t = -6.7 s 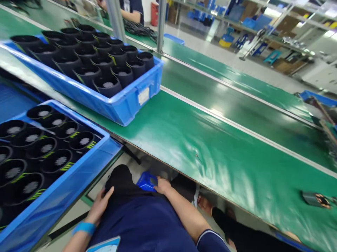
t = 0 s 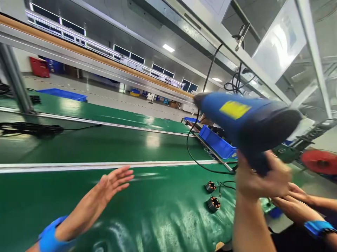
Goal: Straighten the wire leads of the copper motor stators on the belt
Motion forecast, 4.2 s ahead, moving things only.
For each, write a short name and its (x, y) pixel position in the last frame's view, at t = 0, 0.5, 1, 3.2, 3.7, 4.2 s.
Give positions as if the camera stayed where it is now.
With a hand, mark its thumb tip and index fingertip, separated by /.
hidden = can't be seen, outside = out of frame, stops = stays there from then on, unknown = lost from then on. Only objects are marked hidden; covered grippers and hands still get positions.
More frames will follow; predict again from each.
blue heat gun: (242, 120) (52, 220) (55, 204) hidden hidden hidden
copper stators with bundled black cable: (31, 130) (31, 130) (31, 130) (43, 140) outside outside
left hand: (109, 172)/(129, 169) (48, 217)/(65, 201) (56, 206)/(67, 189) unknown
right hand: (214, 164)/(222, 155) (131, 227)/(135, 194) (114, 218)/(123, 184) (81, 146)/(86, 141) (45, 112)/(59, 106) (74, 117)/(81, 109)

